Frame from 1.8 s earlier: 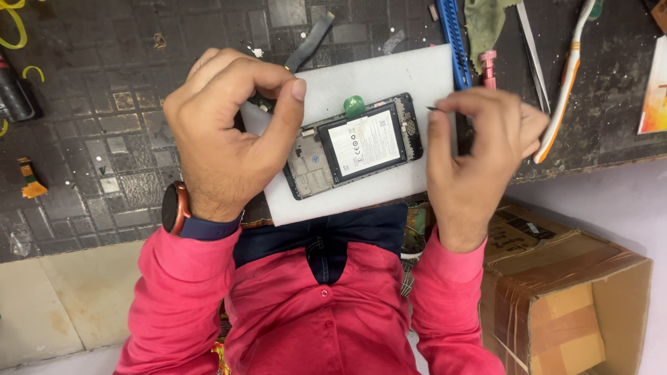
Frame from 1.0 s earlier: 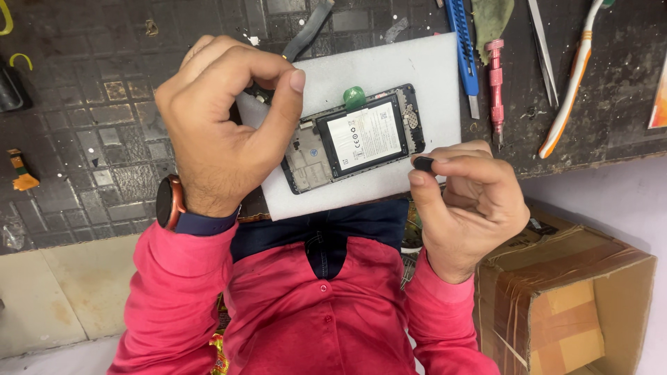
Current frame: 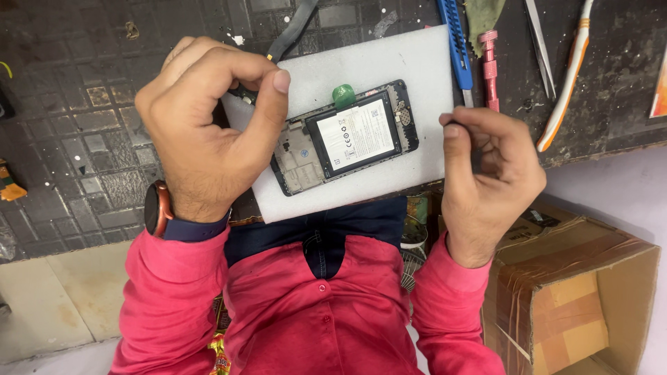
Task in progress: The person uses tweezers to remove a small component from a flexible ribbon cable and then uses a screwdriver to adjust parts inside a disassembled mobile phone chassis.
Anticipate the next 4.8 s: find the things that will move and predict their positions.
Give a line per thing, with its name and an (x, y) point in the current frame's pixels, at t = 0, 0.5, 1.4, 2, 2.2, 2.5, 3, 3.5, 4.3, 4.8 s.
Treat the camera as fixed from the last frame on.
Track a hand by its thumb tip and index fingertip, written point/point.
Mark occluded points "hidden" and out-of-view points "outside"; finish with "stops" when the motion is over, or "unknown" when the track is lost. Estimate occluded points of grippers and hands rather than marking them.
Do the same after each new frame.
small black phone component: (451, 123) (414, 111) (406, 119) stops
long metal tweezers: (539, 40) (539, 40) (539, 40) (539, 40) (539, 40) (539, 40) (539, 40) (539, 40) (530, 32) (585, 66)
right hand: (454, 125)/(464, 116) (423, 111)/(431, 100) (423, 124)/(419, 107) (414, 170)/(405, 124) (412, 170)/(408, 129) (447, 145)/(430, 110) (446, 124)/(418, 104) (540, 120)/(547, 90) (538, 78)/(546, 52) (525, 102)/(524, 93)

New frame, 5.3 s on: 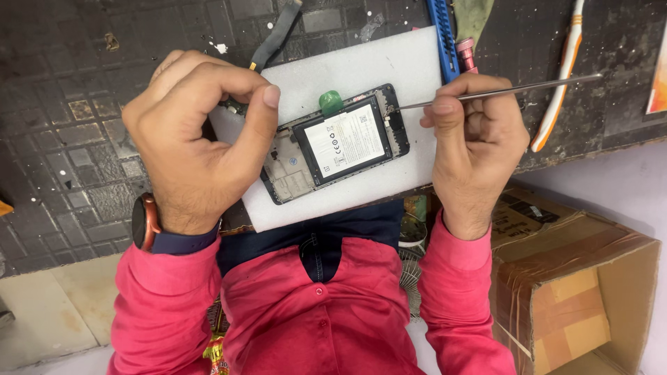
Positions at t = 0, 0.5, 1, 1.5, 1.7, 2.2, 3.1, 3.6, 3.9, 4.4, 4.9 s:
long metal tweezers: (498, 92) (493, 93) (495, 98) (487, 106) (487, 106) (488, 108) (487, 110) (486, 109) (485, 109) (481, 113) (477, 115)
right hand: (440, 94)/(445, 99) (434, 96)/(441, 100) (433, 100)/(440, 104) (420, 105)/(431, 112) (420, 103)/(431, 112) (423, 111)/(434, 116) (425, 115)/(435, 120) (422, 111)/(436, 115) (426, 109)/(436, 116) (420, 112)/(434, 114) (414, 111)/(431, 114)

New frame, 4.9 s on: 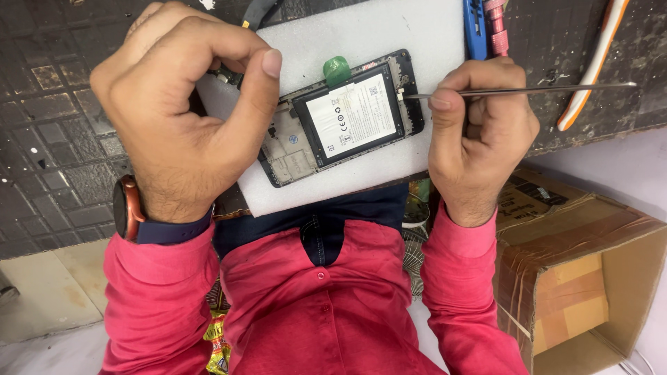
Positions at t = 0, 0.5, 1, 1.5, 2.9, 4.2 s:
small black phone component: (411, 92) (410, 90) (410, 89) (409, 89) (410, 89) (407, 68)
long metal tweezers: (520, 91) (524, 89) (526, 88) (524, 88) (526, 90) (534, 57)
left hand: (247, 64)/(248, 69) (244, 70)/(248, 70) (245, 71)/(250, 71) (245, 73)/(250, 72) (244, 72)/(248, 68) (371, 142)/(380, 117)
right hand: (436, 83)/(455, 87) (441, 82)/(457, 88) (443, 76)/(456, 87) (439, 76)/(455, 87) (433, 77)/(451, 86) (458, 58)/(463, 58)

